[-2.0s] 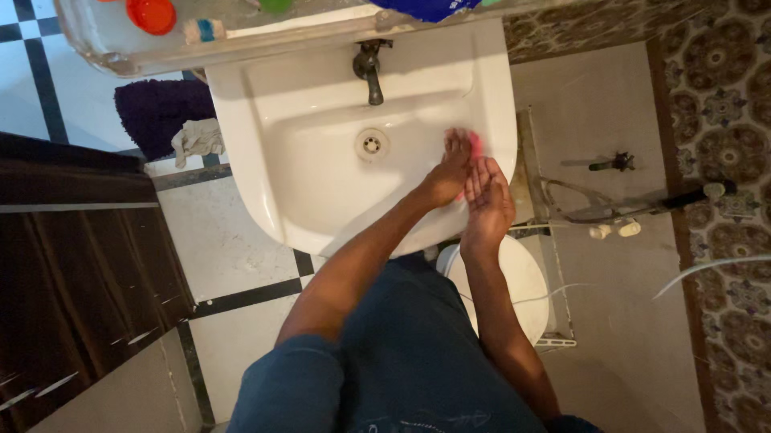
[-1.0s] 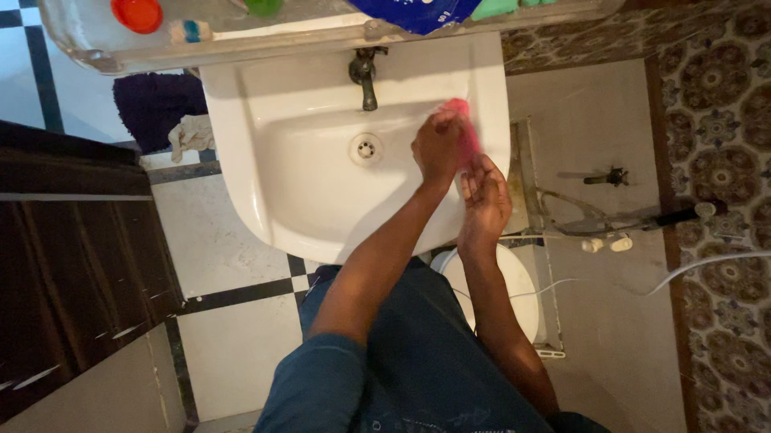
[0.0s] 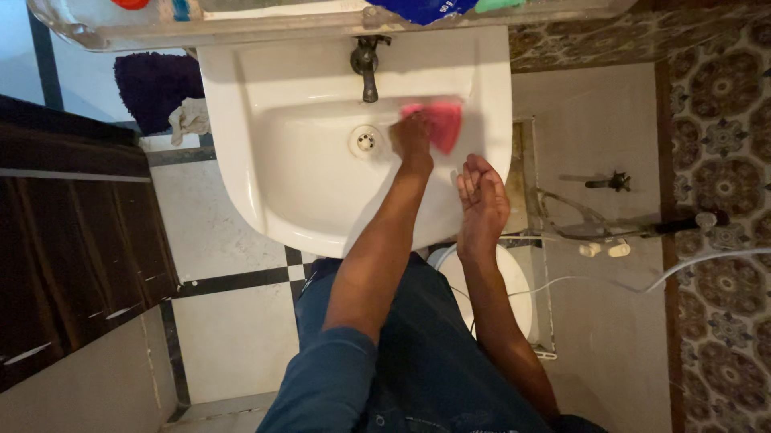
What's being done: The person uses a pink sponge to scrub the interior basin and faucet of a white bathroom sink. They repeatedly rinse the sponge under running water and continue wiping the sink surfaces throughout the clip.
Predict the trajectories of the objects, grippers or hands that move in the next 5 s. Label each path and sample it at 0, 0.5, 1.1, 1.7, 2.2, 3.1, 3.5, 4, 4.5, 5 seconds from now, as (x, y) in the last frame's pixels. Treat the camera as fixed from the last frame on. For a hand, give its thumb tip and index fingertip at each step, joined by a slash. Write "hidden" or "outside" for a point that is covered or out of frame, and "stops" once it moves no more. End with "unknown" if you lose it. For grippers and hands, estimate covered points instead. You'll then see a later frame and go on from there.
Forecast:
pink sponge: (436, 123) (439, 110) (423, 101) (383, 98) (332, 98) (303, 103) (326, 104) (309, 118) (324, 114) (391, 117)
left hand: (415, 111)/(417, 115) (451, 106)/(442, 116) (425, 102)/(426, 105) (378, 101)/(383, 99) (323, 98)/(331, 102) (285, 102)/(294, 95) (318, 107)/(335, 102) (307, 115)/(311, 101) (316, 114)/(310, 108) (389, 114)/(390, 106)
right hand: (491, 176)/(480, 158) (494, 178)/(483, 162) (497, 179)/(488, 164) (454, 167)/(447, 149) (415, 158)/(410, 135) (402, 161)/(396, 142) (420, 160)/(414, 143) (428, 159)/(422, 143) (432, 176)/(429, 161) (462, 191)/(459, 174)

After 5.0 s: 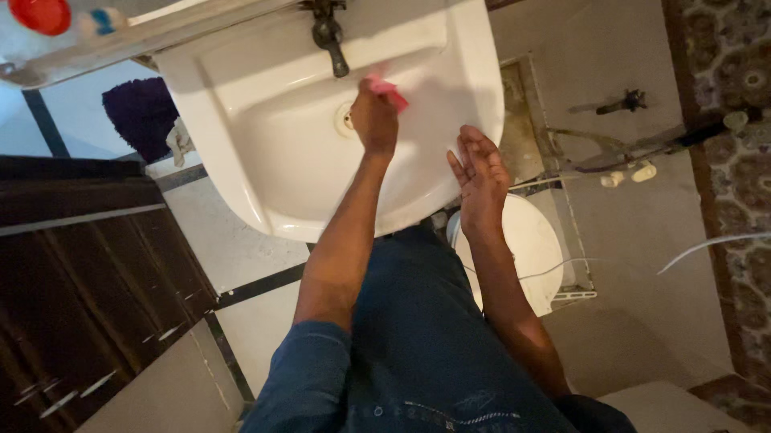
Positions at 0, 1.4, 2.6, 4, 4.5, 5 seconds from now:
pink sponge: (385, 91) (320, 104) (414, 80) hidden (289, 105) (305, 114)
left hand: (383, 89)/(382, 80) (318, 119)/(315, 110) (411, 79)/(411, 73) (307, 182)/(303, 177) (300, 118)/(292, 107) (305, 119)/(298, 105)
right hand: (477, 148)/(469, 132) (436, 160)/(432, 141) (488, 141)/(480, 123) (415, 146)/(403, 131) (396, 156)/(390, 138) (396, 155)/(392, 137)

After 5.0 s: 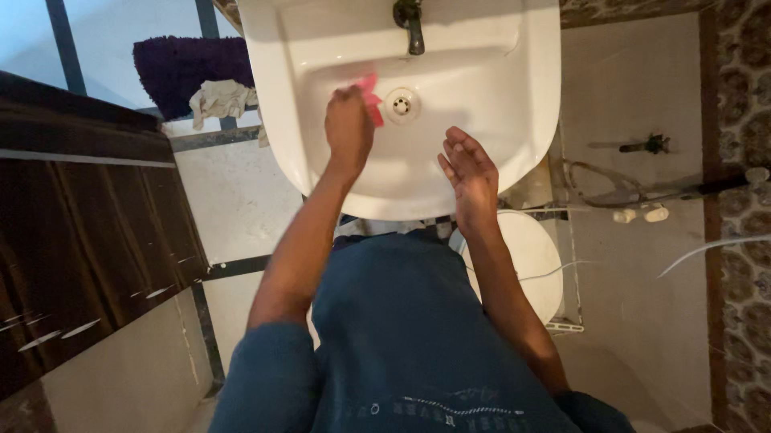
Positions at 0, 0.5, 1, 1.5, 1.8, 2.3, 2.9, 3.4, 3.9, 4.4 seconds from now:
pink sponge: (366, 99) (342, 78) (422, 70) (508, 72) (495, 117) (327, 163) (434, 186) (505, 155) (494, 163) (511, 138)
left hand: (364, 103)/(361, 89) (348, 83)/(324, 80) (421, 78)/(413, 76) (499, 73)/(489, 60) (495, 131)/(492, 124) (359, 168)/(357, 165) (422, 195)/(419, 196) (512, 161)/(496, 153) (496, 182)/(496, 165) (543, 182)/(518, 139)
right hand: (459, 149)/(454, 133) (465, 148)/(460, 131) (500, 158)/(494, 142) (532, 168)/(529, 151) (552, 162)/(549, 145) (518, 151)/(514, 137) (516, 153)/(506, 136) (568, 157)/(563, 135) (583, 149)/(582, 127) (590, 150)/(589, 130)

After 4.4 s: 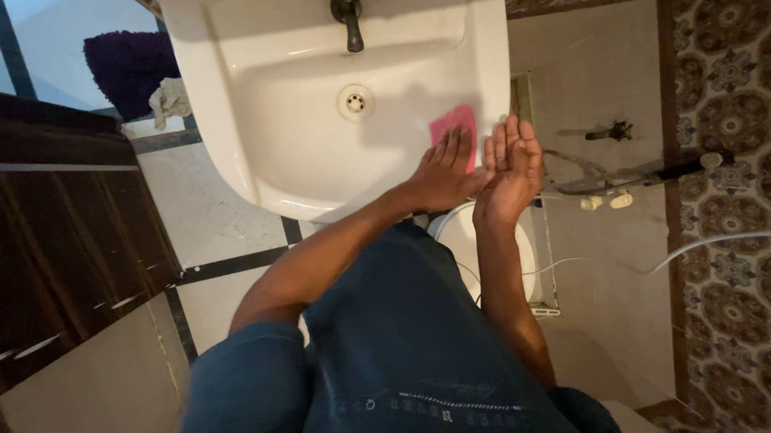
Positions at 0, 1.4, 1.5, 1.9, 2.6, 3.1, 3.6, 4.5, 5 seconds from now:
pink sponge: (454, 132) (443, 129) (436, 125) (424, 142) (279, 164) (273, 137) (272, 98) (295, 91) (302, 87)
left hand: (485, 178)/(463, 133) (455, 138)/(446, 129) (470, 130)/(445, 103) (456, 163)/(447, 135) (329, 187)/(320, 169) (310, 176)/(300, 148) (290, 133)/(291, 111) (295, 107)/(294, 97) (302, 107)/(302, 99)
right hand: (524, 145)/(525, 124) (524, 143)/(506, 117) (523, 144)/(505, 119) (514, 143)/(500, 117) (433, 137)/(412, 117) (393, 140)/(375, 127) (393, 141)/(380, 130) (398, 144)/(388, 130) (409, 147)/(399, 133)

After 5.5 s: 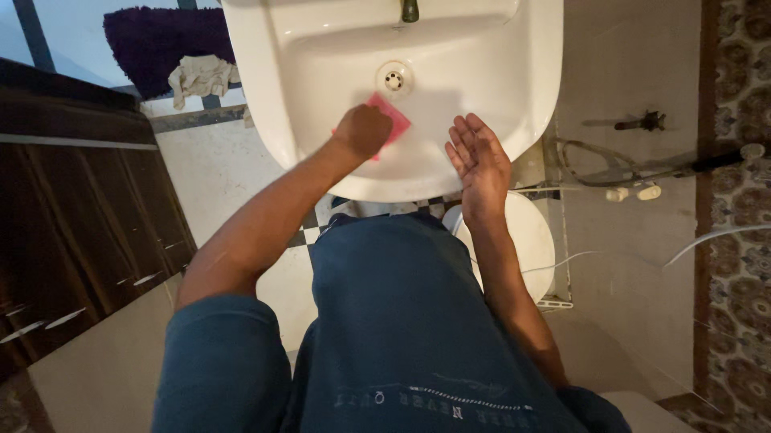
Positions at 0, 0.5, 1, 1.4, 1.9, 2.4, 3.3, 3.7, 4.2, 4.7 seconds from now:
pink sponge: (379, 121) (458, 128) (503, 81) (497, 53) (477, 40) (425, 43) (317, 52) (311, 50) (323, 62) outside
left hand: (376, 135)/(374, 135) (474, 135)/(447, 124) (508, 67)/(504, 81) (492, 46)/(489, 50) (463, 44)/(477, 40) (413, 49)/(427, 42) (307, 61)/(314, 59) (302, 57)/(302, 50) (318, 47)/(311, 49) (370, 37)/outside
right hand: (484, 136)/(471, 119) (533, 140)/(521, 121) (551, 133)/(538, 115) (549, 125)/(534, 110) (540, 126)/(525, 112) (501, 127)/(488, 110) (435, 123)/(425, 101) (426, 112)/(413, 94) (439, 109)/(424, 92) (430, 102)/(421, 83)

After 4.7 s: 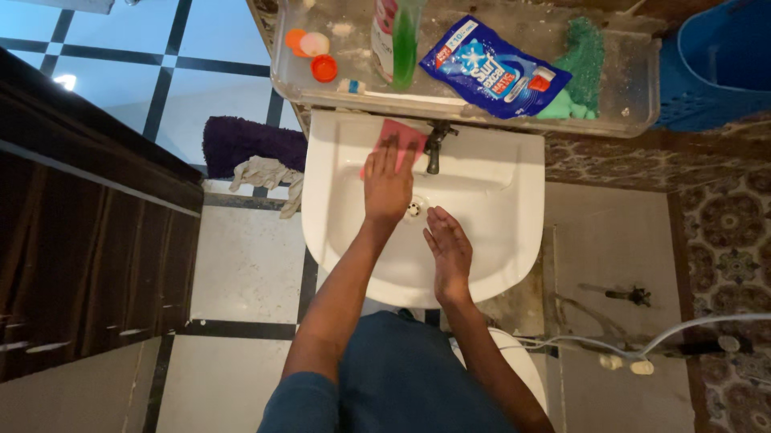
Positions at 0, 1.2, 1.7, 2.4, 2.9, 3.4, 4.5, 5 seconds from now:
pink sponge: (398, 144) (331, 152) (330, 155) (345, 254) (407, 281) (486, 278) (545, 236) (566, 184)
left hand: (407, 174)/(409, 145) (359, 167)/(335, 143) (354, 174)/(336, 143) (377, 263)/(345, 236) (436, 301)/(419, 268) (502, 318)/(503, 275) (555, 272)/(567, 234) (580, 217)/(589, 180)
right hand: (441, 226)/(437, 212) (412, 220)/(405, 208) (405, 228)/(400, 216) (407, 245)/(397, 235) (471, 275)/(465, 258) (540, 325)/(533, 304) (574, 317)/(557, 290) (599, 272)/(584, 248)

